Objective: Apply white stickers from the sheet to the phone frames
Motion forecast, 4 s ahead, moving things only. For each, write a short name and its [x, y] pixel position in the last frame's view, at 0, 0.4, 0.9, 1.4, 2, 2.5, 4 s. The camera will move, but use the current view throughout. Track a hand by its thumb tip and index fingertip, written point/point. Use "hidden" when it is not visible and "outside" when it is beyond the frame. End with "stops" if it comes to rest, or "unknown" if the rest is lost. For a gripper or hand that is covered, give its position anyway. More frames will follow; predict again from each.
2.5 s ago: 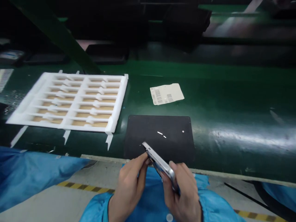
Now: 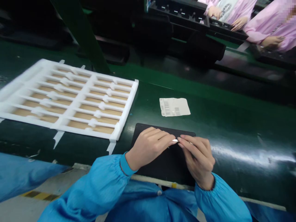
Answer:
silver phone frame: [172, 141] [171, 140] [176, 137] [178, 135] [177, 137] [178, 140] [182, 144]
long white strip: [168, 147] [168, 147] [166, 146] [199, 146] [216, 147] [187, 140] hidden
left hand: [175, 141]/[175, 139] [175, 140]/[174, 137] [174, 136]/[174, 135] [182, 139]/[185, 132] [182, 142]/[185, 137] [184, 142]/[188, 137] [186, 145]/[187, 142]
right hand: [183, 144]/[179, 141] [184, 148]/[188, 138] [169, 147]/[168, 146] [201, 153]/[202, 145] [227, 146]/[225, 141] [191, 142]/[189, 141] [196, 151]/[191, 146]

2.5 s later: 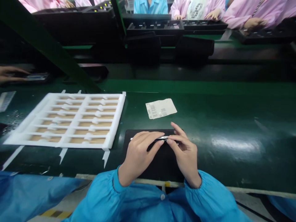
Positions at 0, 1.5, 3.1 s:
silver phone frame: [156, 139] [161, 142] [46, 128]
left hand: [161, 140]/[164, 135] [164, 142]/[165, 140] [103, 167]/[99, 158]
right hand: [169, 139]/[167, 139] [177, 147]/[167, 142] [66, 125]/[68, 123]

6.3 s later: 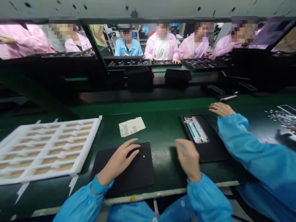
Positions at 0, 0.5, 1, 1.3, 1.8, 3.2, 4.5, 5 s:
silver phone frame: [196, 129] [193, 127] [170, 143] [136, 147] [125, 157] [124, 155] [119, 154] [123, 154]
black plastic tray: [198, 136] [198, 136] [198, 136] [198, 136] [144, 106] [100, 108] stops
left hand: [137, 151]/[140, 146] [147, 159]/[152, 156] [159, 162]/[156, 142] [136, 148]/[140, 141] [131, 154]/[133, 155] [129, 151]/[128, 152] [125, 157]/[127, 156] [125, 158]/[127, 155]
right hand: [180, 143]/[177, 140] [191, 133]/[199, 122] [174, 151]/[186, 133] [175, 148]/[185, 136] [153, 116]/[156, 114] [135, 128]/[136, 129] [132, 156]/[129, 155] [138, 157]/[136, 153]

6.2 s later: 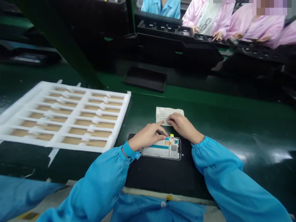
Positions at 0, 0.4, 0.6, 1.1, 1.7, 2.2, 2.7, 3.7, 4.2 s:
silver phone frame: [161, 148] [161, 148] [161, 148] [171, 157] [161, 164] [161, 166] [161, 164] [162, 168] [164, 168]
left hand: [166, 137]/[169, 137] [165, 137]/[169, 137] [165, 138]/[169, 138] [166, 156]/[173, 153] [154, 167]/[161, 164] [155, 168]/[161, 166] [155, 167]/[161, 166] [156, 172]/[161, 170] [157, 171]/[164, 169]
right hand: [168, 121]/[168, 123] [169, 120]/[168, 123] [175, 113]/[174, 115] [184, 149]/[190, 144] [171, 165]/[167, 163] [176, 169]/[167, 167] [176, 170]/[167, 172] [173, 174]/[166, 169] [171, 168]/[167, 167]

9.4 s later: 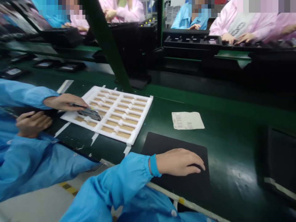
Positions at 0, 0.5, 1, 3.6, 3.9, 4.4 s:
silver phone frame: hidden [191, 139] [184, 151] [183, 163] [182, 162] [182, 160]
black tray with white tape: [282, 162] [282, 162] [286, 148] [177, 91] stops
left hand: [202, 173]/[206, 173] [192, 137]/[184, 125] [188, 138]/[185, 146] [190, 170]/[193, 157] [184, 166]/[190, 166] [183, 161]/[187, 162]

